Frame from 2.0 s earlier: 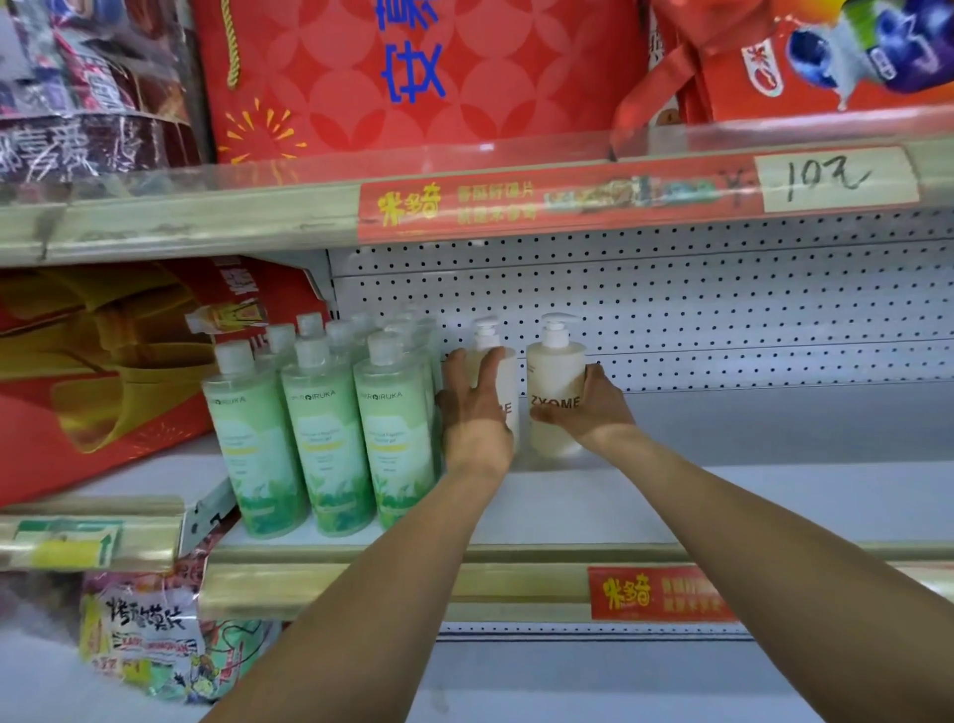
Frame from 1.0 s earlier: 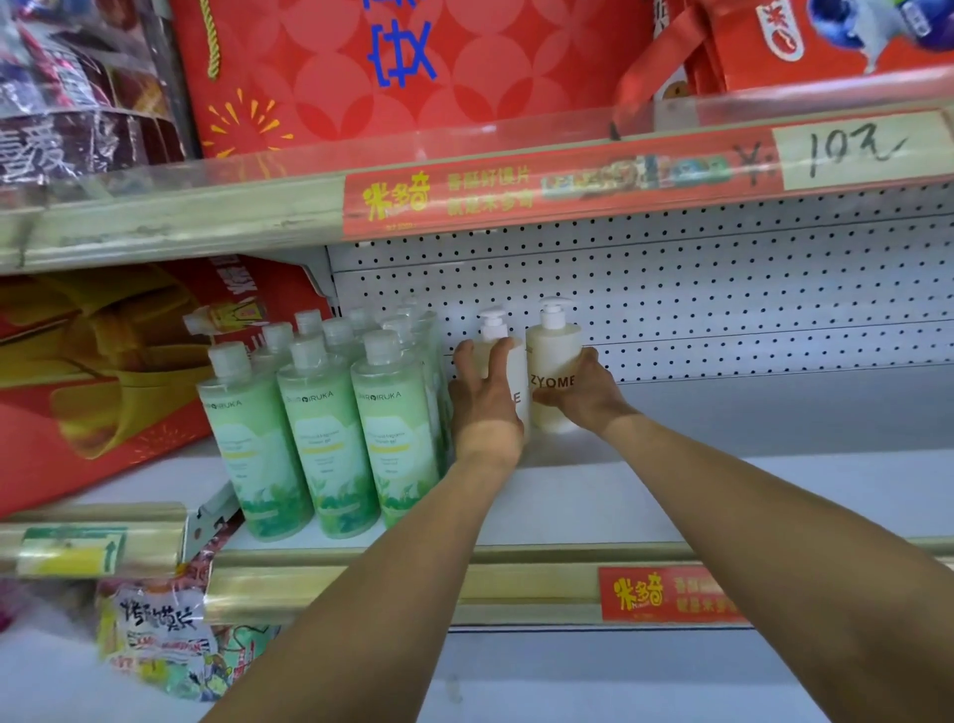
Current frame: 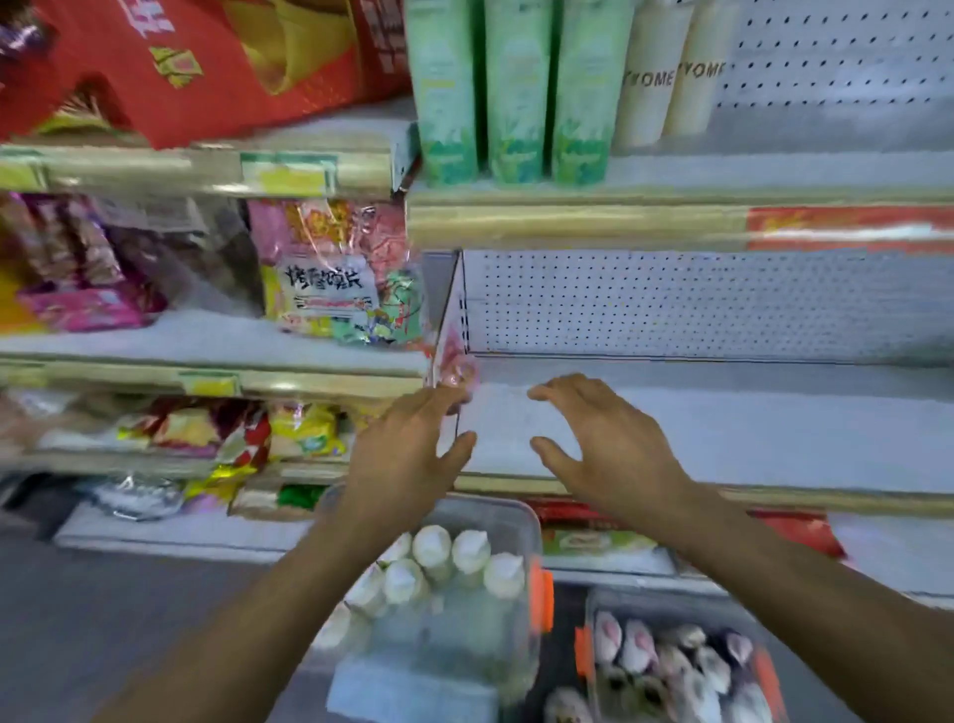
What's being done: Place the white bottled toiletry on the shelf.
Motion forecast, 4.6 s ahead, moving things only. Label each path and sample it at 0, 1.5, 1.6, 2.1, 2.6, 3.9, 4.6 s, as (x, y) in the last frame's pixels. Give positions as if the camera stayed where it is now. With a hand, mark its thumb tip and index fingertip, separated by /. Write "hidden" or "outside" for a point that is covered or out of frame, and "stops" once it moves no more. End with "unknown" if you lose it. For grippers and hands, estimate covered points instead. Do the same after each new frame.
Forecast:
cream ZYOME pump bottle: (504, 577) (455, 560) (455, 556) (495, 499) (799, 285) (736, 81) (709, 87)
cream ZYOME pump bottle: (404, 584) (405, 598) (408, 602) (422, 547) (727, 328) (816, 87) (821, 87)
left hand: (474, 431)/(467, 396) (414, 626)/(405, 571) (417, 624)/(401, 575) (440, 523)/(417, 478) (658, 254)/(631, 228) (756, 46)/(724, 28) (771, 42)/(744, 20)
right hand: (534, 431)/(528, 380) (463, 581)/(458, 528) (460, 577)/(461, 522) (505, 509)/(513, 432) (797, 227)/(827, 149) (722, 105)/(752, 86) (715, 119)/(742, 93)

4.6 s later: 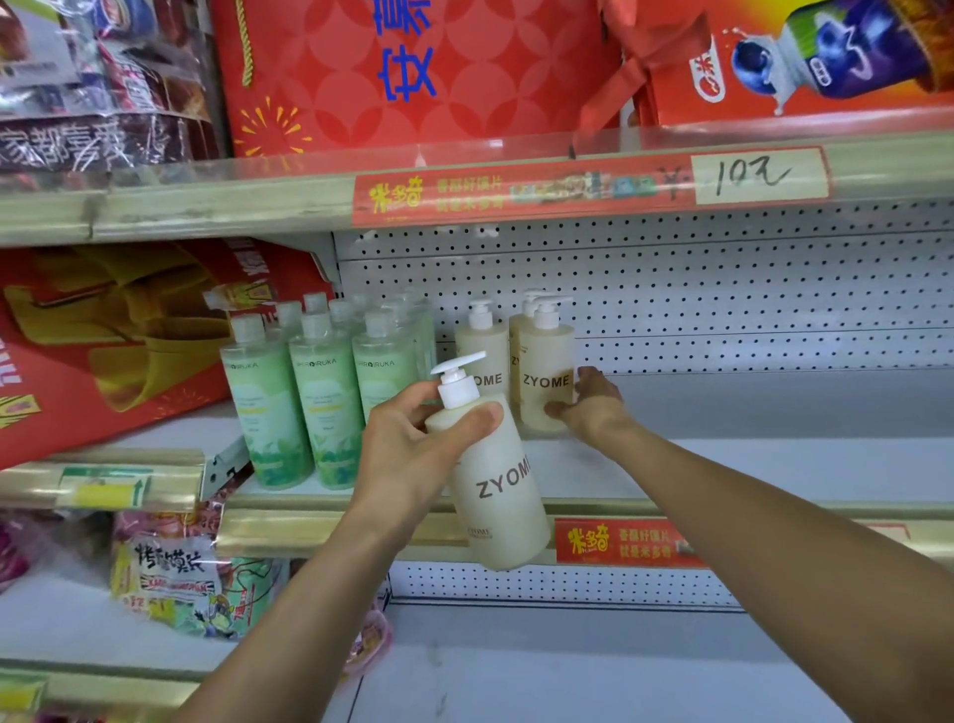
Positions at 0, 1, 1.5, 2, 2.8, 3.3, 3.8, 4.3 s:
cream ZYOME pump bottle: (492, 480) (617, 389) (614, 373) (607, 373) (612, 381) stops
left hand: (493, 408)/(474, 387) (548, 376)/(555, 327) (539, 378)/(556, 320) (538, 383)/(555, 323) (526, 612)/(498, 566) outside outside outside
right hand: (546, 409)/(574, 383) (594, 407)/(632, 381) (591, 391)/(621, 368) (584, 394)/(610, 371) (638, 583)/(627, 528) outside outside outside

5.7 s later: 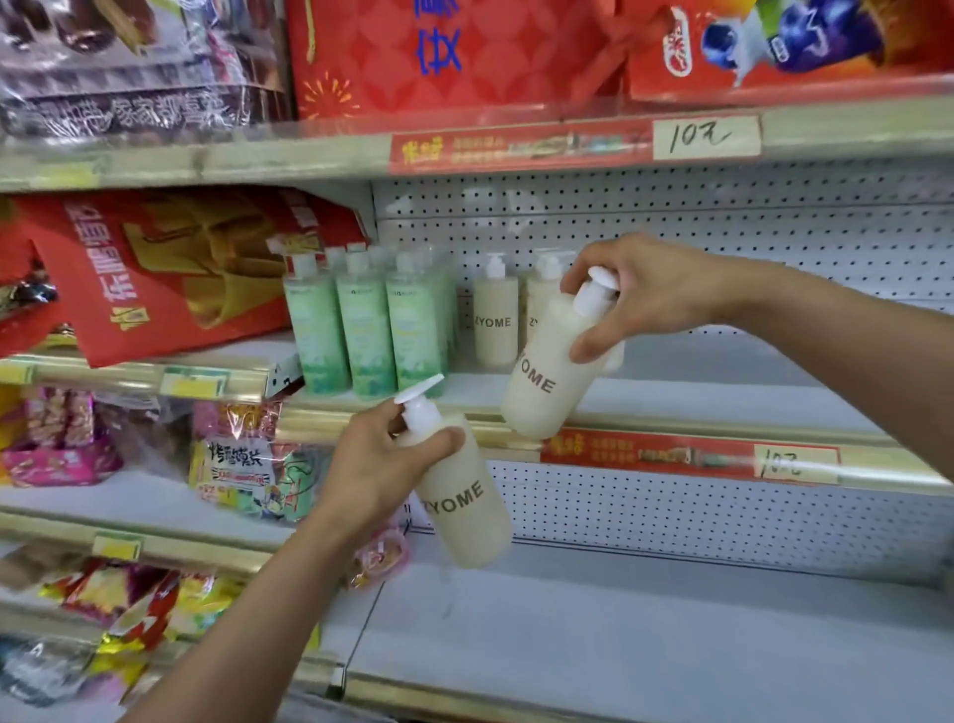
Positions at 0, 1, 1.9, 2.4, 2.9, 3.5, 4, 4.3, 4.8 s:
cream ZYOME pump bottle: (556, 368) (489, 338) (471, 298) (491, 332) stops
cream ZYOME pump bottle: (458, 492) (425, 413) (450, 381) (563, 352) (554, 340) (551, 331) stops
left hand: (464, 435)/(439, 416) (426, 359)/(415, 346) (453, 318)/(439, 306) (493, 301)/(493, 258) (495, 312)/(492, 253) (501, 345)/(486, 293) (381, 616)/(368, 582) outside outside
right hand: (571, 357)/(562, 300) (477, 355)/(508, 330) (430, 371)/(455, 327) (534, 353)/(570, 322) (527, 347)/(563, 325) (542, 367)/(571, 315) (437, 570)/(437, 516) outside/(275, 665) outside

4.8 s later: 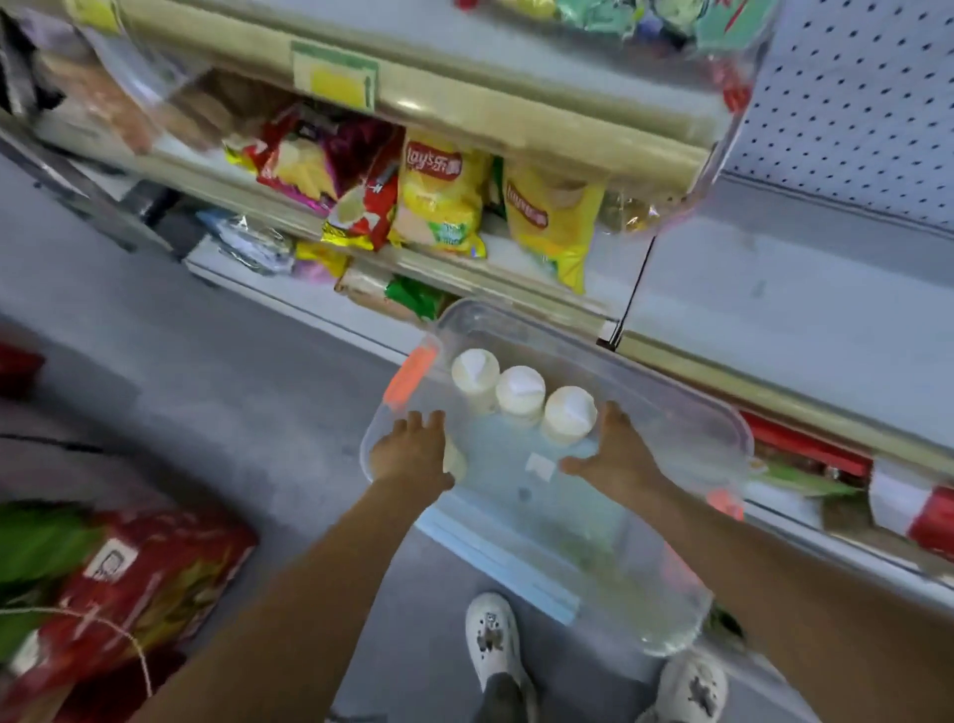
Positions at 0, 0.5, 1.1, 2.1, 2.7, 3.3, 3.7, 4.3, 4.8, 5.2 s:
cream ZYOME pump bottle: (568, 416) (565, 421) outside hidden hidden hidden hidden hidden hidden hidden
cream ZYOME pump bottle: (449, 464) (452, 465) (749, 467) hidden hidden hidden hidden hidden hidden hidden
left hand: (452, 476)/(437, 413) (441, 480)/(436, 433) (775, 523)/(752, 336) unknown
right hand: (558, 466)/(594, 413) (551, 431)/(590, 401) outside unknown

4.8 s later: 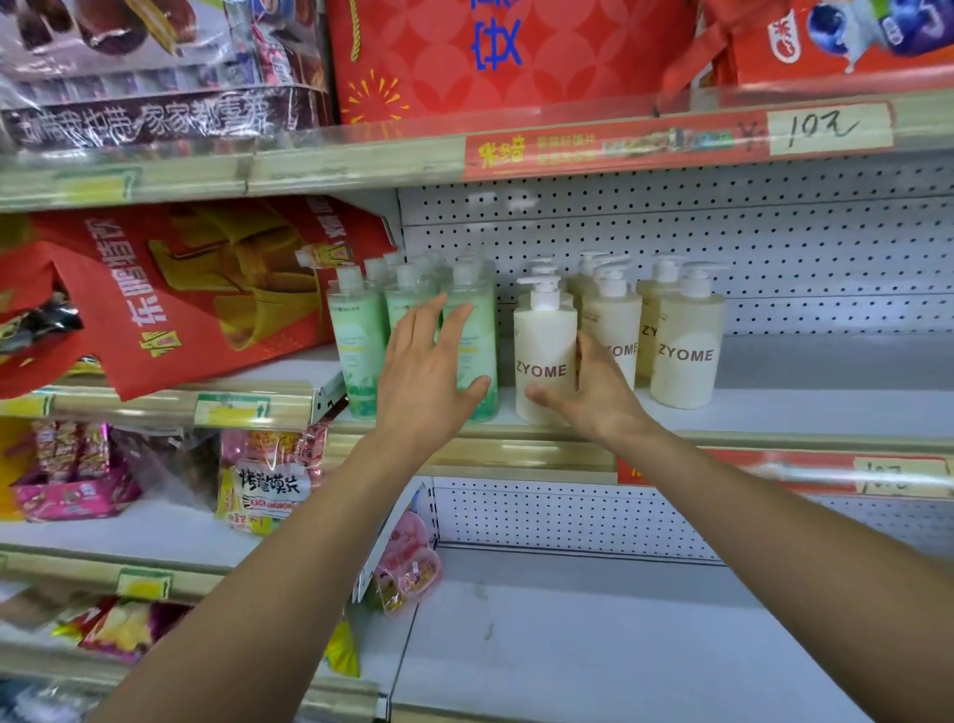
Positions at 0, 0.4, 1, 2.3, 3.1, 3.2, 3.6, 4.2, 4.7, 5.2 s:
cream ZYOME pump bottle: hidden hidden outside outside (639, 502) (649, 431) (630, 361) (630, 365) (737, 365) (737, 365)
cream ZYOME pump bottle: hidden hidden outside outside (531, 558) (531, 533) (505, 514) (514, 495) (624, 450) (711, 432)
left hand: (486, 375)/(462, 298) (414, 522)/(392, 469) outside outside (522, 473)/(531, 492) (521, 449)/(526, 467) (493, 423)/(505, 445) (498, 408)/(513, 431) (591, 375)/(597, 395) (728, 358)/(670, 342)
right hand: (525, 389)/(569, 340) (508, 504)/(510, 456) outside outside (580, 436)/(596, 422) (596, 367)/(633, 353) (587, 313)/(665, 289) (600, 408)/(641, 364) (616, 509)/(628, 436) (677, 458)/(693, 413)

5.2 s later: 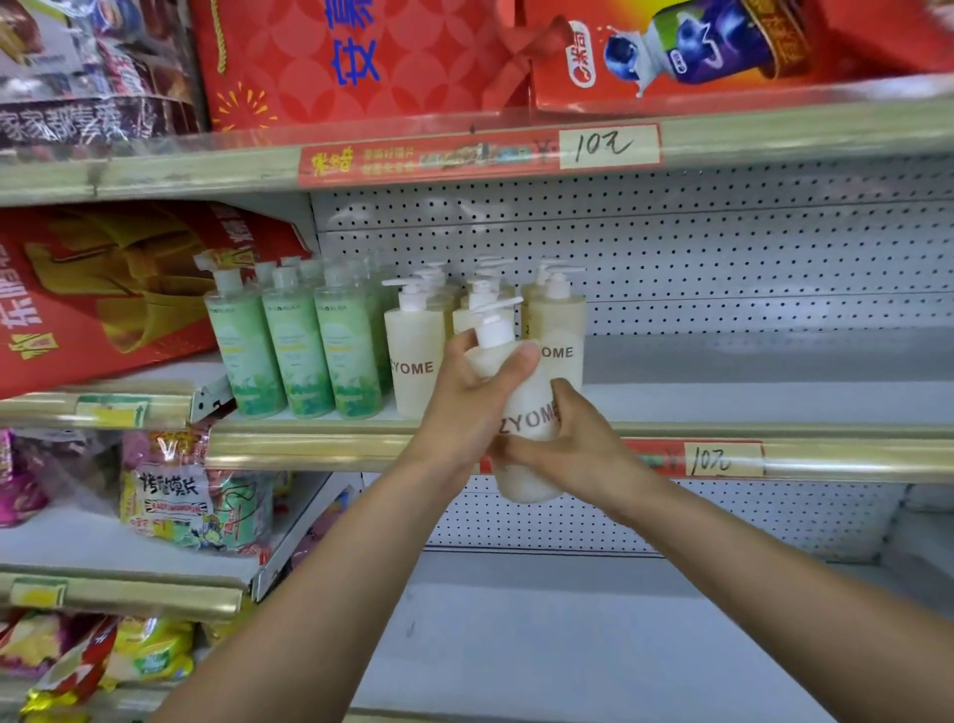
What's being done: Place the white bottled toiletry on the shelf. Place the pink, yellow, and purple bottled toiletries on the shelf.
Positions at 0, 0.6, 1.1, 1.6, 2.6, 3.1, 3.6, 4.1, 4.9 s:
cream ZYOME pump bottle: (519, 417) (563, 356) (559, 361) (562, 365) hidden hidden hidden hidden hidden
left hand: (531, 350)/(498, 337) (494, 363)/(468, 304) (494, 366)/(469, 312) (485, 485)/(456, 428) outside outside outside outside outside
right hand: (485, 442)/(516, 402) (539, 375)/(573, 334) (532, 386)/(571, 352) (565, 470)/(571, 417) outside outside outside outside outside

